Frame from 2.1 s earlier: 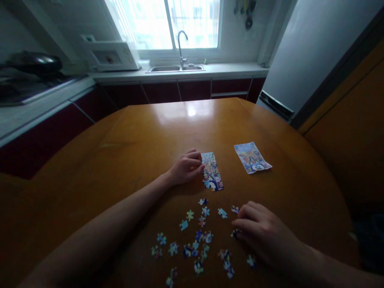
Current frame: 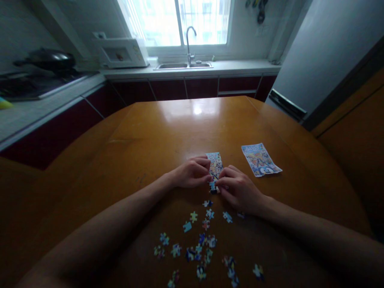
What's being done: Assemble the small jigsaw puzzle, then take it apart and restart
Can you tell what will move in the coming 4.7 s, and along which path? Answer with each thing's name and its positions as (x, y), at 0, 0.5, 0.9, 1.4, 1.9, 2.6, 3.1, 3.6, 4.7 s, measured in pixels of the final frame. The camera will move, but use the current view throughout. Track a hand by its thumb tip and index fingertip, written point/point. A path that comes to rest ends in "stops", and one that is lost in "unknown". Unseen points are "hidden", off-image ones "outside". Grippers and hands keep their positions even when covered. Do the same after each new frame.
left hand: (214, 179)/(204, 184) (213, 190)/(203, 194) (211, 175)/(196, 181) (214, 187)/(199, 190) (206, 158)/(196, 168) (207, 169)/(192, 174) (199, 154)/(198, 154) (206, 157)/(210, 157) (201, 152)/(200, 156)
right hand: (221, 189)/(216, 191) (223, 189)/(218, 196) (224, 184)/(219, 190) (225, 183)/(218, 189) (229, 170)/(222, 174) (228, 170)/(222, 173) (228, 168)/(220, 165) (222, 171)/(215, 165) (225, 171)/(218, 163)

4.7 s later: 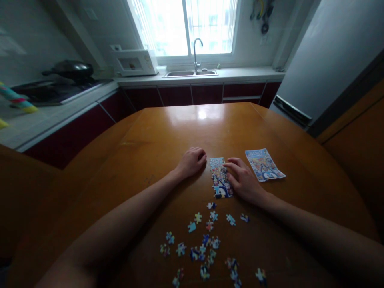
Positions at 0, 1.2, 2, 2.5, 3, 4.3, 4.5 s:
light blue puzzle piece with a yellowish tab: (231, 219) (230, 221) (214, 160) (213, 159) (210, 161) stops
left hand: (206, 156)/(204, 159) (206, 157)/(205, 160) (212, 162)/(212, 160) (210, 161)/(210, 162) (208, 162)/(208, 164) stops
right hand: (229, 174)/(222, 167) (235, 219)/(230, 220) (215, 158)/(214, 159) (216, 154)/(214, 155) (220, 158)/(214, 160) stops

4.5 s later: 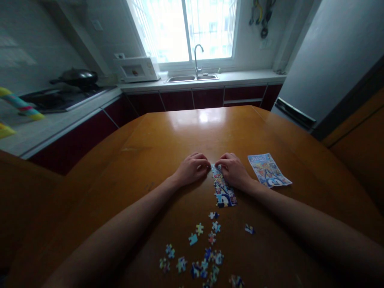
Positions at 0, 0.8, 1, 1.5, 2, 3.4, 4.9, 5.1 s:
blue and white puzzle piece: (216, 227) (216, 227) (216, 227) (216, 227) (216, 227) (216, 227) (214, 228) (214, 214)
left hand: (208, 168)/(211, 169) (204, 163)/(209, 165) (207, 165)/(211, 168) (204, 166)/(213, 168) (206, 167)/(214, 169) (202, 165)/(211, 165) (202, 162)/(209, 161) (202, 162)/(209, 160)
right hand: (222, 166)/(215, 167) (222, 166)/(215, 168) (222, 165)/(215, 168) (224, 166)/(215, 168) (223, 166)/(215, 167) (222, 165)/(214, 169) (219, 226)/(217, 228) (218, 226)/(217, 226)

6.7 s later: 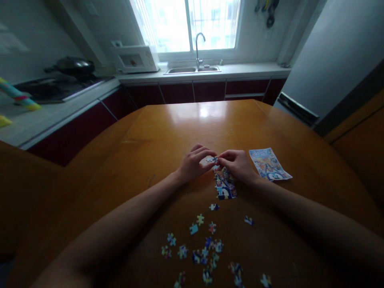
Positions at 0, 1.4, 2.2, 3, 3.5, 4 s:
left hand: (216, 163)/(216, 157) (214, 164)/(215, 158) (213, 166)/(215, 163) (210, 165)/(210, 166) (204, 157)/(210, 161) (204, 159)/(212, 163)

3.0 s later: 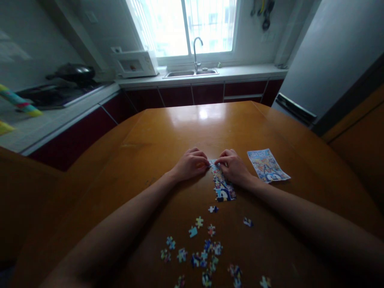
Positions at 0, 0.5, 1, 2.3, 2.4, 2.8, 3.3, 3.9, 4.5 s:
blue-green patterned puzzle piece: (170, 242) (170, 242) (170, 242) (170, 242) (170, 242) (170, 242) (170, 239) (215, 162) (213, 165)
left hand: (209, 167)/(209, 168) (203, 160)/(209, 163) (202, 161)/(211, 165) (204, 159)/(215, 161) (205, 159)/(213, 159) (203, 161)/(211, 164) (204, 162)/(210, 164) (213, 165)/(213, 160) (211, 167)/(211, 167)
right hand: (219, 163)/(214, 166) (219, 163)/(214, 166) (220, 163)/(214, 166) (221, 160)/(214, 161) (213, 172)/(205, 173) (176, 239)/(180, 236) (175, 240)/(174, 243) (219, 161)/(217, 161) (225, 156)/(220, 156)

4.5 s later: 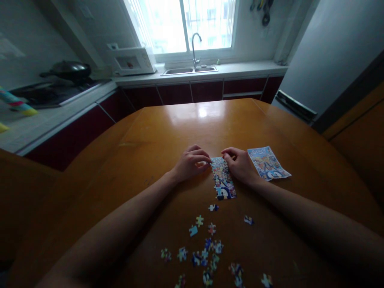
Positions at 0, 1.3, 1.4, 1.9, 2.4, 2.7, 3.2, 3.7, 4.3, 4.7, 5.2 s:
left hand: (211, 165)/(211, 165) (212, 168)/(213, 169) (211, 168)/(213, 168) (207, 163)/(212, 165) (202, 161)/(209, 166) (202, 163)/(213, 169) (203, 160)/(209, 167) (203, 160)/(209, 168) (199, 161)/(209, 165) (202, 159)/(207, 162) (203, 159)/(208, 161)
right hand: (225, 154)/(220, 154) (222, 163)/(216, 168) (221, 163)/(215, 168) (221, 163)/(215, 168) (222, 163)/(216, 166) (224, 162)/(217, 163) (222, 163)/(214, 166) (218, 168)/(210, 170) (221, 166)/(211, 168) (229, 156)/(221, 157) (211, 178)/(207, 179)

